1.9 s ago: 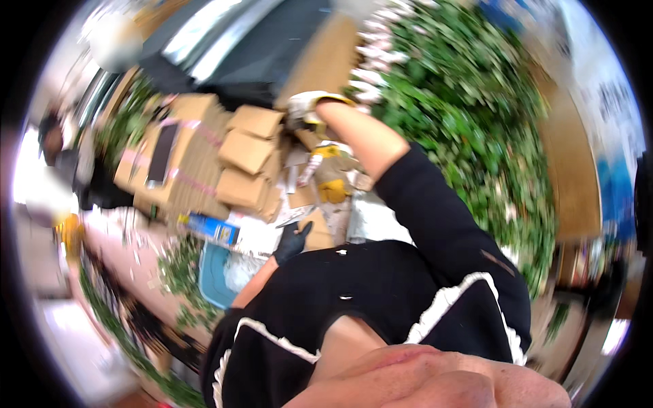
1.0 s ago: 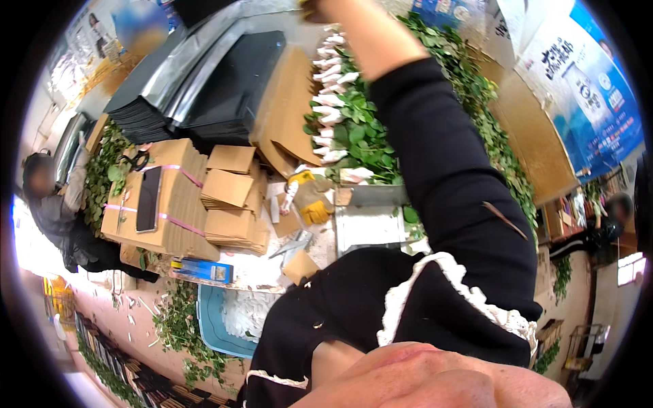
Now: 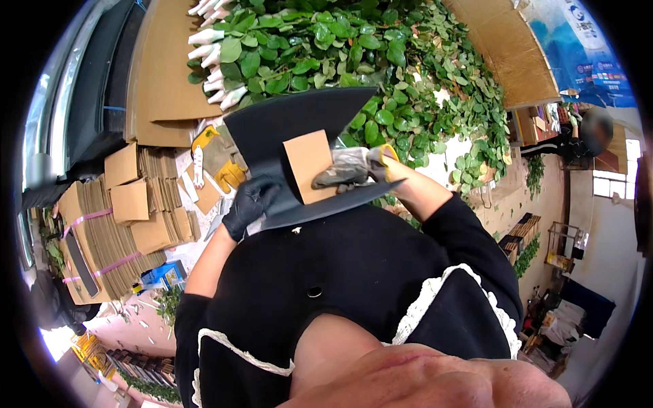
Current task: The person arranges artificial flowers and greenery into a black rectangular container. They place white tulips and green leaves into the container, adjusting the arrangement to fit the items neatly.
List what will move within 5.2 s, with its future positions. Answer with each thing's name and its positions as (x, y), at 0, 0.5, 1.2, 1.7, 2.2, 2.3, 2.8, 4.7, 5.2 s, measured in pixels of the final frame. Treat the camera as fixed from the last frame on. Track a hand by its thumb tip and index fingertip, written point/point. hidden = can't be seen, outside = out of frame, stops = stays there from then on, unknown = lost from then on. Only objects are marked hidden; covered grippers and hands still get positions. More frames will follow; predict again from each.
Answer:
black corrugated wrapping sheet: (281, 163) (297, 168) (291, 157) (303, 158) (295, 138) stops
small brown cardboard piece: (309, 165) (391, 149) (267, 181) (283, 183) (279, 157) stops
single leafy pink rose: hidden hidden hidden hidden outside outside (327, 182) (316, 181) (316, 181)
leafy rose with white net sleeve: hidden hidden hidden hidden hidden hidden hidden (293, 66) (248, 48)
left hand: (281, 192)/(281, 175) (286, 194)/(289, 162) (284, 201)/(292, 169) (305, 191)/(305, 159) (301, 200)/(303, 167) (297, 201)/(299, 168) (289, 202)/(295, 193) (232, 97)/(235, 91) (237, 89)/(234, 78)
right hand: (320, 181)/(320, 183) (410, 154)/(410, 145) (314, 182)/(325, 177) (316, 203)/(300, 187) outside outside (377, 97)/(368, 89) (338, 46)/(335, 38) (280, 42)/(268, 34)

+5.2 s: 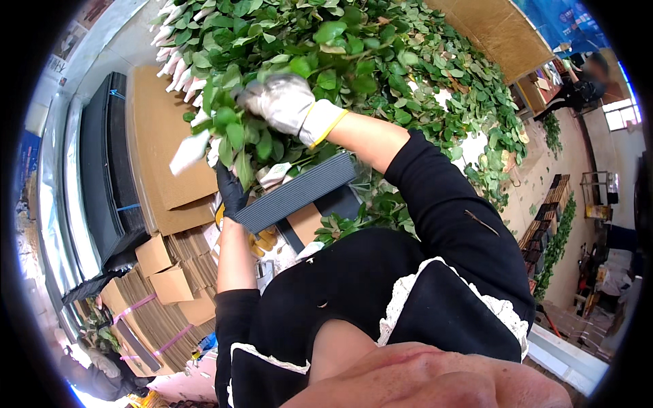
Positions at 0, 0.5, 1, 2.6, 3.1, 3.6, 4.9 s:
leafy rose with white net sleeve: (235, 120) (290, 121) hidden hidden hidden hidden hidden
bunch of pink roses: hidden hidden hidden (384, 21) (405, 29) (416, 34) hidden
left hand: (241, 157)/(235, 146) (240, 155)/(232, 140) (218, 189)/(213, 190) (219, 117)/(213, 99) (248, 157)/(240, 147) (200, 143)/(201, 123) (221, 146)/(232, 129)
right hand: (263, 105)/(250, 100) (317, 109)/(303, 100) (354, 131)/(347, 117) outside unknown

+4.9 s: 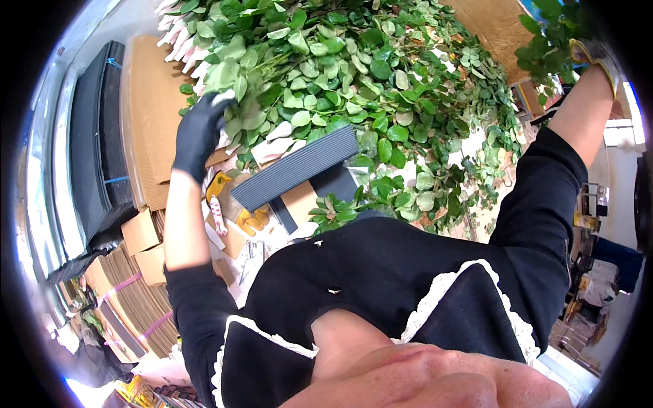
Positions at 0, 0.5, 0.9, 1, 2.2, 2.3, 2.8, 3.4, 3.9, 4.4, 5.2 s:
bunch of pink roses: hidden (492, 6) (283, 52) (336, 16) (300, 122) (297, 139) (294, 100) (289, 236) (268, 193) (268, 212) (236, 197)
white foam net sleeve: hidden hidden hidden hidden (212, 148) (221, 160) (218, 123) (247, 250) (241, 284) (231, 298) hidden
left hand: (218, 118)/(231, 101) (189, 120)/(183, 100) (218, 58)/(212, 37) (232, 98)/(230, 81) (230, 145)/(221, 113) (237, 166)/(230, 136) (221, 138)/(209, 123) (240, 291)/(238, 267) (242, 305)/(240, 296) (238, 208)/(225, 200) (219, 274)/(187, 263)

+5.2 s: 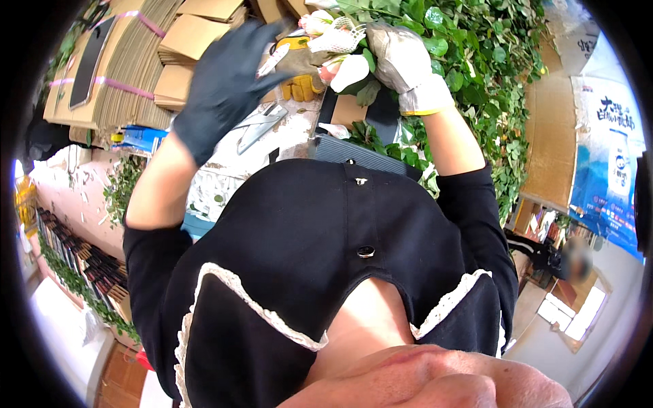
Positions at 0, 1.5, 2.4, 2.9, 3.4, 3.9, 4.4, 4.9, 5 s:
single leafy pink rose: (367, 138) (367, 138) (342, 132) (349, 141) hidden hidden hidden (348, 140) (348, 140)
bunch of pink roses: (344, 51) (603, 184) (361, 143) (380, 129) (351, 141) (354, 134) (361, 127) (368, 127) (376, 123)
left hand: (285, 73)/(282, 33) (292, 117)/(301, 102) (319, 136)/(326, 119) (330, 148)/(336, 138) (334, 141)/(340, 119) (329, 140)/(345, 124) (332, 144)/(341, 128) (336, 138)/(345, 125) (338, 135)/(345, 119)
right hand: (363, 51)/(364, 30) (622, 186)/(616, 163) (376, 145)/(371, 138) (392, 137)/(386, 125) (366, 140)/(355, 128) (378, 132)/(361, 114) (384, 130)/(377, 115) (387, 122)/(383, 106) (399, 122)/(392, 104)

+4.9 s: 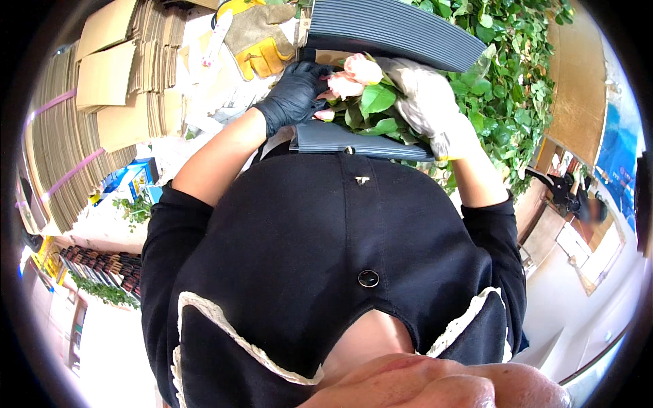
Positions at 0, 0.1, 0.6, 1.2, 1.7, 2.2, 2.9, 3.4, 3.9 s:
bunch of pink roses: (364, 89) (374, 83) (375, 88) (352, 84) (349, 88) (352, 84) (350, 89) (347, 94) (343, 87)
left hand: (327, 104)/(335, 85) (329, 101)/(334, 78) (329, 114)/(336, 92) (328, 110)/(336, 90) (327, 106)/(336, 84) (332, 92)/(339, 65) (327, 96)/(334, 74) (324, 95)/(333, 73) (328, 91)/(334, 68)
right hand: (388, 87)/(380, 64) (405, 84)/(392, 61) (404, 91)/(391, 61) (370, 83)/(365, 69) (370, 75)/(355, 65) (381, 76)/(367, 57) (370, 68)/(352, 54) (361, 67)/(342, 56) (358, 84)/(369, 79)

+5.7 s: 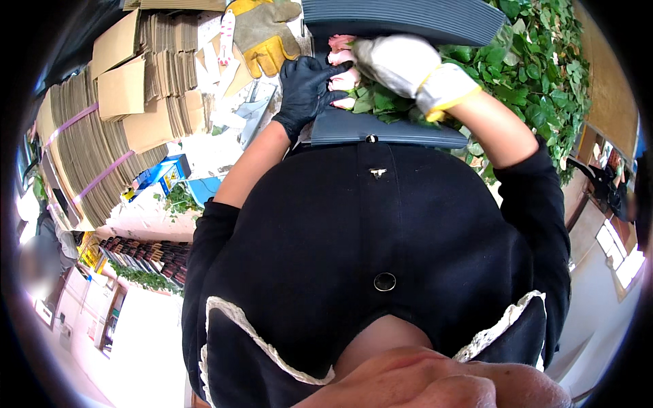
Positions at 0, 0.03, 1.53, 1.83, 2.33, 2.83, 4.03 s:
bunch of pink roses: (359, 74) (360, 75) (386, 75) (386, 75) hidden hidden hidden
black corrugated wrapping sheet: hidden hidden hidden (378, 19) outside outside (389, 31)
small brown cardboard piece: (122, 89) (122, 89) (122, 89) (122, 89) (122, 89) (109, 91) (364, 79)
left hand: (344, 97)/(345, 69) (345, 97)/(346, 69) (333, 73)/(339, 63) (316, 76)/(334, 59) (362, 87)/(372, 49) (364, 81)/(373, 52) (326, 103)/(337, 79)

